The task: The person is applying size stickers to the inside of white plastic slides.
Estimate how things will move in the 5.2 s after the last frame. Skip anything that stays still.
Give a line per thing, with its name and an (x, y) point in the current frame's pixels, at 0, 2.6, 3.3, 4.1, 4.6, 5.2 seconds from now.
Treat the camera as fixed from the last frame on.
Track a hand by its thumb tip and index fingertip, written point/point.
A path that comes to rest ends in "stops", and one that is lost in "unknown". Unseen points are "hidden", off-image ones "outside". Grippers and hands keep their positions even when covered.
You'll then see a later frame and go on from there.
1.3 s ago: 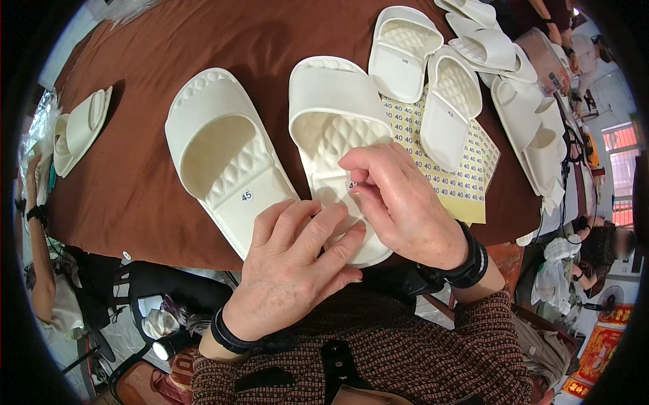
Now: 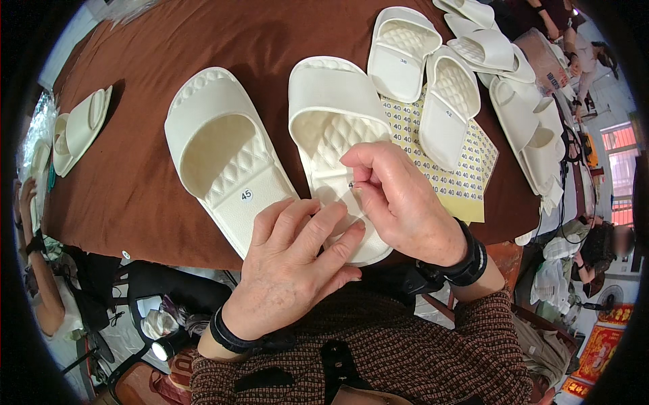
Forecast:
white slide with size 45 sticker: (228, 164) (228, 164) (228, 164) (208, 159) (210, 152) (233, 220)
white slide with size 42 sticker: (335, 154) (335, 154) (335, 154) (336, 166) (373, 134) (379, 212)
small round size 42 sticker: (352, 185) (367, 191) (377, 198) (360, 199) (356, 213) (339, 256)
left hand: (351, 278)/(356, 231) (348, 274)/(360, 226) (294, 259)/(292, 217) (190, 119)/(198, 72) (179, 134)/(162, 99) (211, 210)/(155, 160)
right hand: (364, 185)/(355, 162) (374, 185)/(371, 156) (419, 189)/(420, 151) (328, 104)/(334, 75) (440, 82)/(436, 92) (473, 204)/(459, 206)

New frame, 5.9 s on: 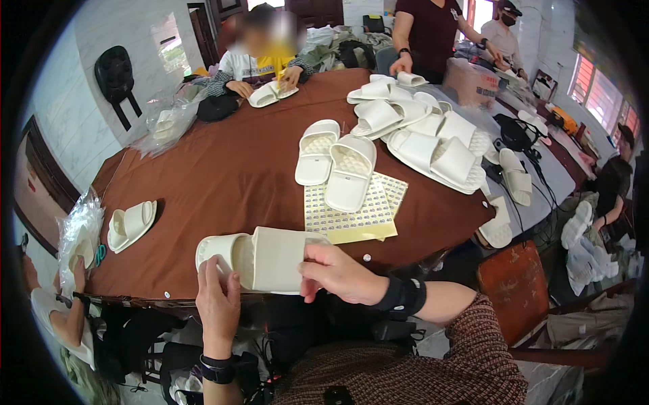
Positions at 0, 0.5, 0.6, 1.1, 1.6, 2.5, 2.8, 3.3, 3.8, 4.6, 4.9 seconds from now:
white slide with size 45 sticker: (231, 260) (232, 251) (239, 241) (408, 86) hidden hidden hidden hidden hidden hidden hidden
white slide with size 42 sticker: (278, 260) (281, 252) (294, 242) (438, 102) hidden hidden hidden hidden hidden hidden hidden
white plastic slide: (120, 231) (120, 231) (120, 231) (120, 231) (120, 231) (118, 231) (129, 224) (218, 221) (252, 233) (225, 254) (225, 252)
white slide with size 38 sticker: (138, 220) (138, 220) (138, 220) (138, 220) (138, 220) (145, 220) (157, 221) (262, 229) (304, 243) (328, 227) (324, 217)
yellow sheet of size 40 stickers: (348, 215) (348, 215) (348, 215) (348, 215) (348, 215) (348, 215) (348, 215) (348, 215) (348, 215) (348, 215) (381, 221)
left hand: (233, 273)/(215, 257) (225, 274)/(214, 257) (226, 271)/(214, 250) (245, 275)/(234, 249) (205, 252)/(194, 230) (133, 220)/(128, 219) (144, 221)/(142, 222) (238, 233)/(236, 236) (239, 259)/(218, 237) (190, 267)/(176, 230) (196, 264)/(189, 221)
right hand: (298, 266)/(287, 269) (306, 258)/(294, 259) (322, 247)/(312, 251) (450, 122)/(444, 121) (430, 141)/(423, 133) (402, 164)/(396, 165) (393, 169)/(386, 170) (311, 255)/(301, 238) (345, 250)/(331, 246) (387, 186)/(374, 191) (367, 148)/(357, 154)

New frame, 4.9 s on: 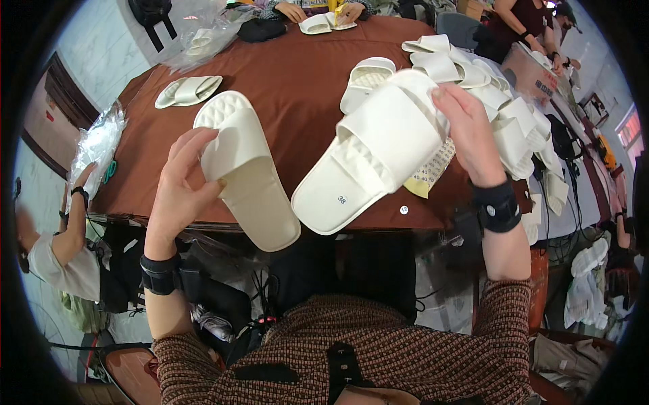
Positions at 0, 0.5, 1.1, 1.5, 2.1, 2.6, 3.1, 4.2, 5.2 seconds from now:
white plastic slide: (247, 170) (256, 177) (255, 172) (257, 163) (256, 159) stops
white slide with size 38 sticker: (370, 154) (314, 169) (314, 169) (314, 167) (312, 152) (312, 143) (311, 142) stops
yellow sheet of size 40 stickers: (426, 175) (378, 143) (387, 147) (374, 153) (373, 157) (371, 157) (360, 148) (351, 141) (351, 141)
left hand: (211, 181)/(212, 130) (240, 161)/(236, 129) (297, 245)/(289, 199) (295, 227)/(296, 192) (294, 200)/(290, 169) (293, 191)/(292, 162) (293, 196)/(295, 167) stops
right hand: (436, 91)/(421, 95) (345, 76)/(342, 62) (425, 133)/(420, 122) (398, 197)/(397, 188) (379, 209)/(374, 192) (376, 205)/(373, 195) (364, 173)/(362, 169) (357, 169)/(349, 155) (360, 168)/(350, 151)

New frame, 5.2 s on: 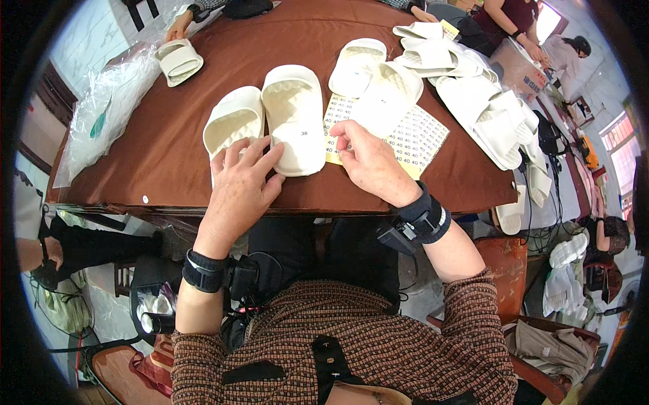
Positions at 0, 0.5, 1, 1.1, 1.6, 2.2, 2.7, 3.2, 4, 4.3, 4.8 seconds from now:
white plastic slide: (235, 135) (235, 135) (235, 135) (235, 135) (237, 146) (238, 155) (237, 158) (237, 155) (235, 152) stops
white slide with size 38 sticker: (295, 120) (295, 120) (295, 120) (295, 120) (295, 120) (295, 120) (295, 120) (295, 120) (295, 120) (293, 119) (308, 115)
small round size 40 sticker: hidden hidden hidden (338, 134) (345, 137) (246, 172) (251, 171) (251, 169) hidden hidden hidden
right hand: (345, 149)/(336, 131) (345, 146)/(338, 130) (343, 143)/(337, 128) (345, 143)/(339, 127) (350, 144)/(345, 133) (247, 157)/(241, 150) (249, 158)/(240, 150) (249, 153)/(242, 143) (251, 133)/(243, 128) (303, 96)/(290, 87) (319, 98)/(317, 87)

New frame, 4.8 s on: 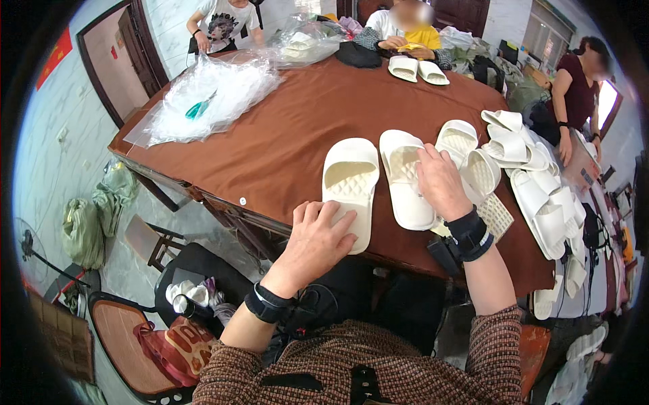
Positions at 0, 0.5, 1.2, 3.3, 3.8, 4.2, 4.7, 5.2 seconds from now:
white plastic slide: (349, 192) (347, 192) (347, 192) (425, 172) (424, 170) (445, 175) (541, 173) (560, 189)
white slide with size 38 sticker: (409, 180) (397, 217) (401, 211) (423, 228) (425, 231) (452, 228) (557, 169) (535, 178)
left hand: (348, 237)/(353, 215) (340, 237)/(344, 215) (322, 230)/(331, 233) (398, 274)/(399, 259) (403, 271)/(407, 258) (411, 285)/(411, 270) outside outside
right hand: (422, 168)/(421, 159) (420, 193)/(418, 187) (415, 192)/(422, 157) (446, 267)/(426, 247) (441, 280)/(446, 248) (469, 269)/(462, 247) (541, 200)/(530, 190) (511, 219)/(508, 210)

